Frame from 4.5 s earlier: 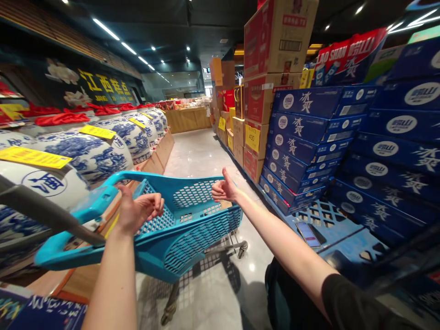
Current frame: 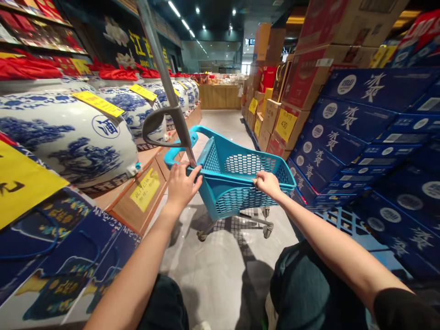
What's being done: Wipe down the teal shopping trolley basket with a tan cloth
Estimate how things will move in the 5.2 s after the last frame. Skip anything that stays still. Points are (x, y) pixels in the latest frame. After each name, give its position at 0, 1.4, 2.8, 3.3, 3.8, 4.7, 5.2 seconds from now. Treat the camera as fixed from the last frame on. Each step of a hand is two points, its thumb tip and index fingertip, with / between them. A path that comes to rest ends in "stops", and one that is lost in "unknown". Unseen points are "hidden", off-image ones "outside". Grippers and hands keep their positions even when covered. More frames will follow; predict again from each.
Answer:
teal shopping trolley: (237, 179) (229, 185) (224, 180) stops
tan cloth: (256, 181) (256, 183) (241, 185) (242, 186) (239, 187) (243, 187) (243, 184)
left hand: (198, 174)/(199, 166) (227, 186)/(215, 188) stops
right hand: (258, 180)/(256, 185) (256, 178)/(254, 183) (241, 186)/(237, 185) (245, 188)/(241, 185) (238, 188)/(237, 186) (243, 185)/(240, 186) (244, 186)/(242, 186)

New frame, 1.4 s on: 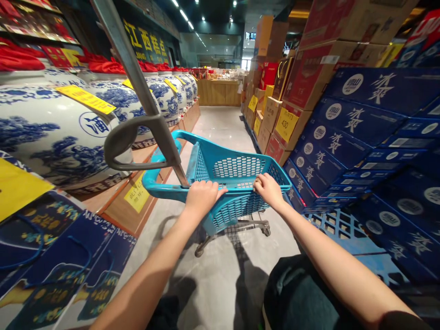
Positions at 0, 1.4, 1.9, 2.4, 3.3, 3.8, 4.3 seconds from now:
tan cloth: (255, 186) (239, 188) (241, 189) (238, 190) (242, 190) (242, 187) (244, 187)
right hand: (255, 181)/(253, 186) (239, 190)/(236, 188) (244, 191)/(239, 188) (237, 192)/(235, 189) (242, 188)/(239, 189) (243, 189)/(240, 189) (245, 188)/(242, 189)

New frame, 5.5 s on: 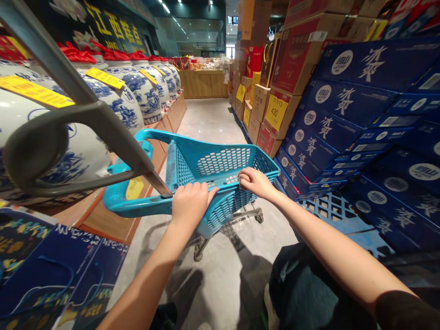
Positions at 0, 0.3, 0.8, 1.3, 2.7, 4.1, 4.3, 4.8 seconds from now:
tan cloth: (240, 181) (238, 181) (249, 174) (248, 174) (247, 177) (236, 181) (247, 176) (250, 172)
right hand: (240, 181)/(238, 182) (238, 182)/(237, 184) (249, 175)/(250, 179) (247, 177)/(246, 179) (247, 180)/(245, 183) (239, 183)/(230, 181) (246, 179)/(241, 176) (249, 178)/(246, 167)

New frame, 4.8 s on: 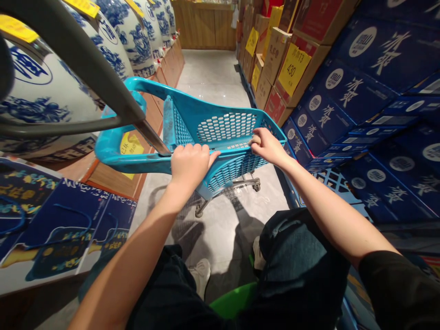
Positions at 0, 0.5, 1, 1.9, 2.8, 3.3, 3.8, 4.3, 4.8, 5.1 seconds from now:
tan cloth: (253, 139) (244, 149) (242, 149) (249, 143) (253, 144) (251, 143) (251, 144) stops
right hand: (252, 145)/(249, 134) (243, 155)/(237, 148) (243, 152)/(240, 146) (248, 146)/(247, 144) (253, 144)/(251, 143) (250, 145)/(251, 146) (249, 146)/(250, 146) (247, 152)/(244, 149) (247, 154)/(242, 150) (248, 154)/(245, 150)

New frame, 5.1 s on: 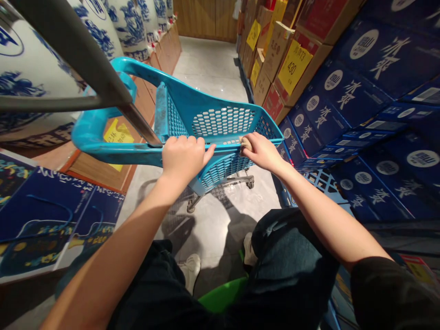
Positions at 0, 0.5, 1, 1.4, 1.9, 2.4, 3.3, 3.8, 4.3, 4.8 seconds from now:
tan cloth: (245, 143) (245, 140) (248, 138) (249, 138) (250, 140) (250, 140) (247, 142) (246, 143) (246, 142) (257, 138)
right hand: (244, 150)/(242, 146) (243, 147)/(240, 144) (246, 140)/(245, 141) (245, 142)/(246, 143) (247, 143)/(245, 143) (248, 145)/(244, 143) (244, 147)/(241, 144) (243, 149)/(241, 145) (244, 148)/(242, 145) (254, 143)/(255, 144)

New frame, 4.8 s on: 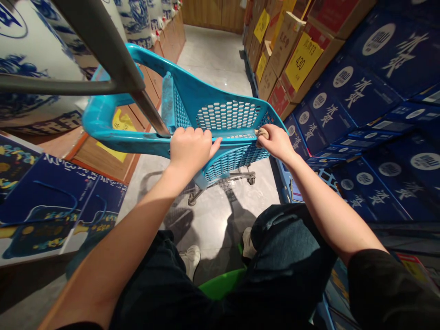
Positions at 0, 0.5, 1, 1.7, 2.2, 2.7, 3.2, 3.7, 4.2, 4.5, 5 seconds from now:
tan cloth: (262, 134) (263, 125) (256, 128) (245, 132) (246, 132) (254, 131) (255, 132) (258, 131) (251, 131) (241, 130) (244, 131)
right hand: (258, 138)/(259, 139) (263, 130)/(257, 123) (255, 135)/(249, 132) (247, 145)/(239, 139) (248, 144)/(240, 139) (255, 140)/(250, 138) (255, 139)/(251, 138) (258, 139)/(255, 138) (255, 142)/(249, 140) (247, 149)/(235, 143) (249, 149)/(238, 142)

